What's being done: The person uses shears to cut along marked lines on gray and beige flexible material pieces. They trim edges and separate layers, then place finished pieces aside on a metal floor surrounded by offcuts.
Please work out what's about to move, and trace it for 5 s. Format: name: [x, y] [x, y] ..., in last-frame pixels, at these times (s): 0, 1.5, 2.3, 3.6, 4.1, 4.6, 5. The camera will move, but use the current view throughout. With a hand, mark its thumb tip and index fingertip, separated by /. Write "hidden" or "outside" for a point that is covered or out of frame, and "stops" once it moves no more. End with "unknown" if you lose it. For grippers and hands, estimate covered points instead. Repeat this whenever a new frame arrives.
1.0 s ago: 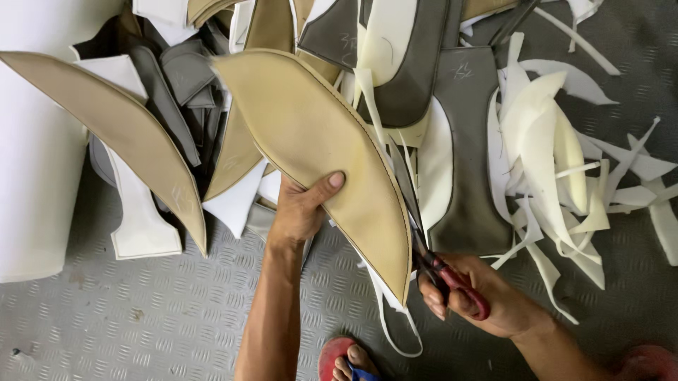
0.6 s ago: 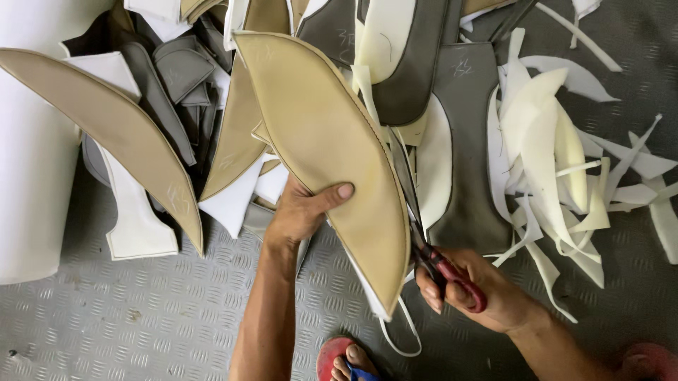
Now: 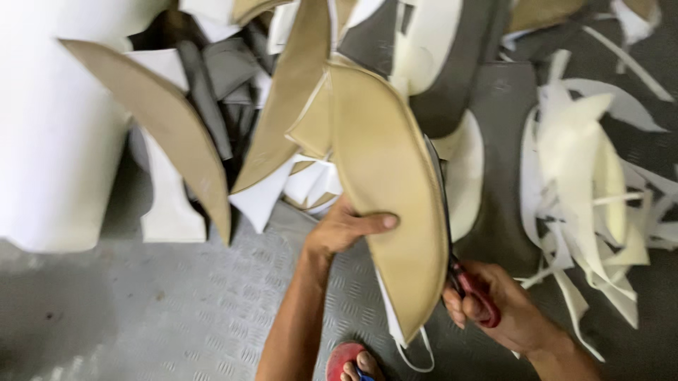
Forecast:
red-handled shears: [454, 265] [453, 258] [461, 248] [483, 230] [494, 210] [490, 189] [533, 153]
beige leaf-shaped foam-backed panel: [387, 190] [371, 152] [405, 150] [405, 199] [402, 207] [392, 213] [405, 264]
left hand: [391, 220]/[396, 193] [379, 214]/[372, 163] [407, 199]/[381, 133] [385, 250]/[394, 191] [375, 262]/[390, 203] [361, 260]/[380, 207] [360, 288]/[378, 253]
right hand: [469, 298]/[445, 290] [489, 303]/[442, 286] [495, 294]/[451, 283] [513, 272]/[461, 251] [522, 255]/[485, 246] [499, 229]/[466, 205] [519, 198]/[497, 176]

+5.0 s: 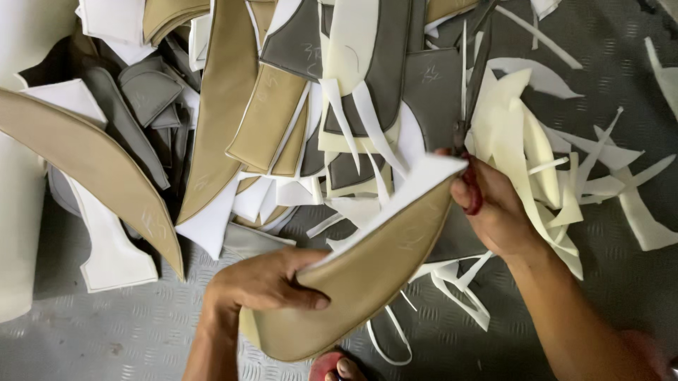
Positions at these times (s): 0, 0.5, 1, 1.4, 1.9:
red-handled shears: [463, 143] [469, 202] [408, 252] [399, 264] [395, 254]
beige leaf-shaped foam-backed panel: [360, 270] [319, 153] [274, 129] [244, 130] [250, 134]
left hand: [319, 301]/[335, 261] [345, 235]/[340, 208] [291, 163]/[284, 144] [280, 161]/[276, 143] [286, 169]/[283, 155]
right hand: [455, 189]/[436, 169] [426, 208]/[430, 198] [425, 283]/[391, 262] [421, 318]/[384, 273] [419, 302]/[382, 261]

